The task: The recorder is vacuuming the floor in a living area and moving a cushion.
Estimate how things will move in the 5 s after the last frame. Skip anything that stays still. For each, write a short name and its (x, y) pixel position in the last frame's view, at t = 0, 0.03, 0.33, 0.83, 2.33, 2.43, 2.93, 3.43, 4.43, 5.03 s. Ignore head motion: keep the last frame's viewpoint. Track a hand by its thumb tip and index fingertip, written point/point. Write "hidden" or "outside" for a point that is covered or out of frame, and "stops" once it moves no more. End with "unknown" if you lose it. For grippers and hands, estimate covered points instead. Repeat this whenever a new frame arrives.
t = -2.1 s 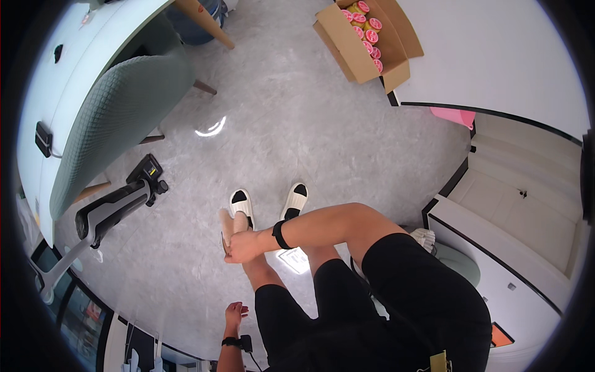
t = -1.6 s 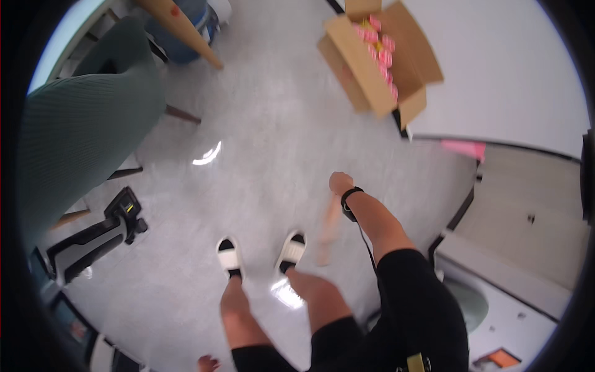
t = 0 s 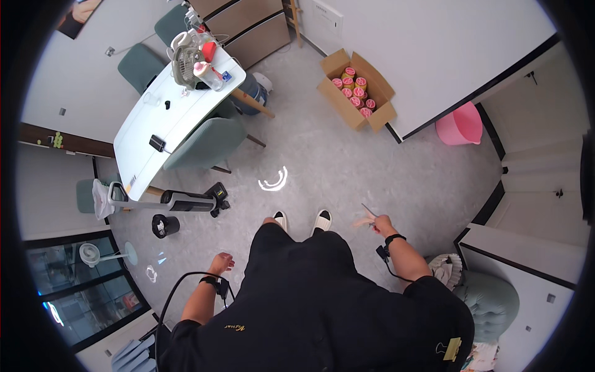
beige high-heeled shoe: (366, 220) (367, 221) (380, 220) (348, 183) (156, 285) (161, 290) (189, 298) (197, 312) (164, 282) (169, 275)
gray and black upright vacuum cleaner: (186, 201) (186, 201) (186, 201) (186, 201) (186, 201) (186, 201) (186, 201) (184, 201) (213, 228) (224, 224)
left hand: (231, 256)/(232, 257) (231, 256)/(233, 258) (242, 244)/(242, 246) (234, 258)/(233, 254) (161, 292)/(166, 285) (157, 292)/(160, 286) (195, 308)/(197, 306) (192, 309)/(195, 312) (162, 285)/(164, 285) (165, 285)/(165, 285)
right hand: (374, 218)/(372, 223) (375, 220)/(373, 225) (386, 218)/(383, 221) (344, 169)/(342, 171) (151, 281)/(154, 281) (157, 290)/(160, 289) (137, 191)/(140, 193) (122, 189)/(128, 188) (198, 297)/(197, 291) (222, 292)/(230, 292)

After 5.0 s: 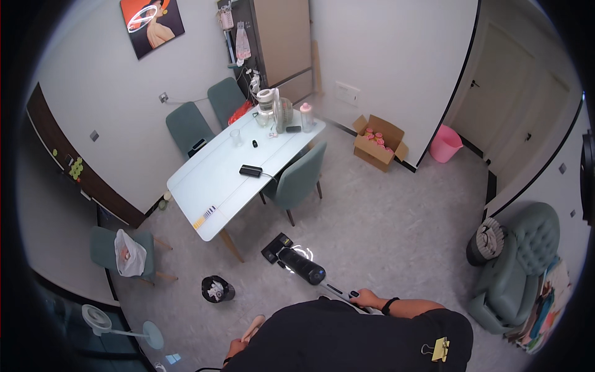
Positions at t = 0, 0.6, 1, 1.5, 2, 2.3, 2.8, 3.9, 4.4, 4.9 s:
beige high-heeled shoe: (252, 328) (265, 363) outside outside outside outside outside outside outside outside
gray and black upright vacuum cleaner: (303, 266) (273, 241) (277, 238) (334, 282) (343, 285) (292, 263) (249, 232) (311, 313) (260, 304) (252, 305)
left hand: (247, 343)/(245, 343) outside outside outside outside outside outside outside outside outside
right hand: (351, 300)/(357, 299) (306, 267)/(313, 268) (317, 263)/(323, 259) (395, 314)/(402, 312) (407, 304)/(415, 299) (338, 280)/(349, 282) (269, 249)/(275, 252) (360, 337)/(367, 331) (284, 340)/(292, 344) (261, 359)/(267, 364)

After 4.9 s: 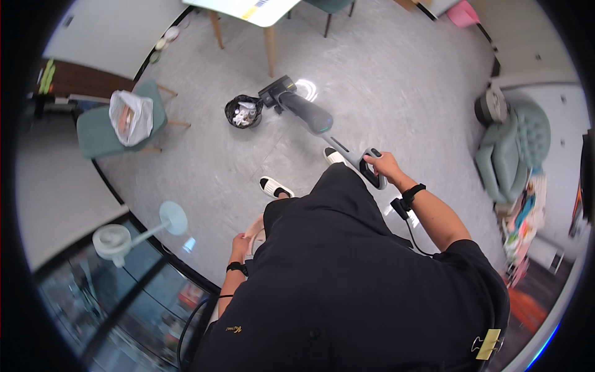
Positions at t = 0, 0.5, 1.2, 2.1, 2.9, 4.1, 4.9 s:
beige high-heeled shoe: (254, 232) (199, 215) (186, 199) (204, 168) (201, 161) (213, 188) (350, 269)
gray and black upright vacuum cleaner: (308, 112) (307, 146) (310, 159) (358, 163) (337, 213) (393, 195) (337, 276)
left hand: (248, 237)/(248, 235) (200, 217)/(202, 216) (183, 199)/(185, 199) (185, 176)/(187, 174) (183, 158)/(184, 154) (203, 192)/(205, 189) (331, 279)/(332, 268)
right hand: (367, 156)/(374, 162) (343, 177)/(348, 186) (312, 228)/(320, 233) (339, 207)/(333, 211) (297, 261)/(298, 267) (358, 223)/(358, 226) (353, 281)/(347, 274)

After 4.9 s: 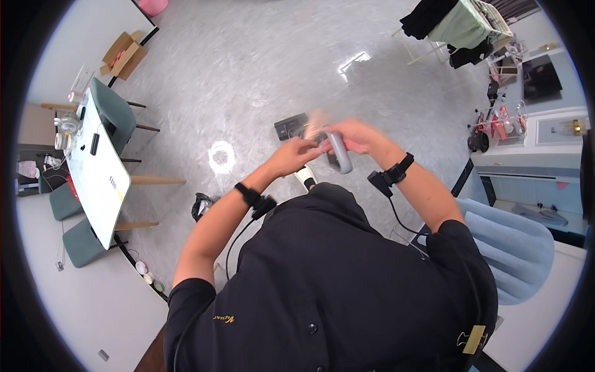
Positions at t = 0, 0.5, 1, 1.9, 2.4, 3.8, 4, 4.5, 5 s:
beige high-heeled shoe: (313, 130) (300, 144) (294, 152) (310, 209) hidden (316, 251) (320, 248) (330, 217) (322, 209)
gray and black upright vacuum cleaner: (321, 145) (306, 115) (303, 116) (311, 181) (334, 186) (303, 221) (307, 218) (312, 182) (295, 143)
left hand: (319, 153)/(314, 149) (322, 152)/(323, 162) (303, 150)/(303, 159) (317, 181)/(325, 195) (337, 192)/(350, 204) (333, 235)/(335, 250) (338, 233)/(340, 245) (357, 215)/(356, 213) (339, 216)/(336, 221)
right hand: (328, 128)/(325, 134) (355, 78)/(342, 81) (415, 34)/(398, 23) (338, 124)/(313, 116) (331, 128)/(314, 127) (335, 252)/(278, 268) (338, 242)/(280, 262) (337, 193)/(338, 197) (333, 185)/(335, 187)

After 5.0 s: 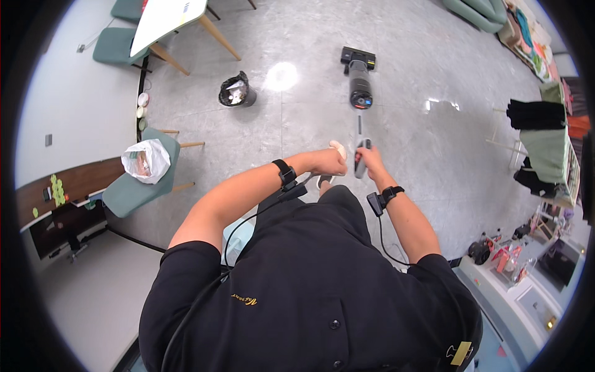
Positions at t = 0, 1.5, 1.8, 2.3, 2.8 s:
beige high-heeled shoe: (336, 152) (213, 168) (219, 170) (208, 159) (210, 160)
gray and black upright vacuum cleaner: (360, 87) (283, 62) (272, 54) (293, 65) (263, 51)
left hand: (344, 170)/(337, 173) (215, 172)/(217, 176) (220, 175)/(222, 179) (210, 163)/(213, 162) (207, 160)/(210, 162)
right hand: (358, 148)/(358, 151) (361, 91)/(360, 84) (346, 78)/(350, 79) (372, 92)/(372, 89) (334, 71)/(337, 71)

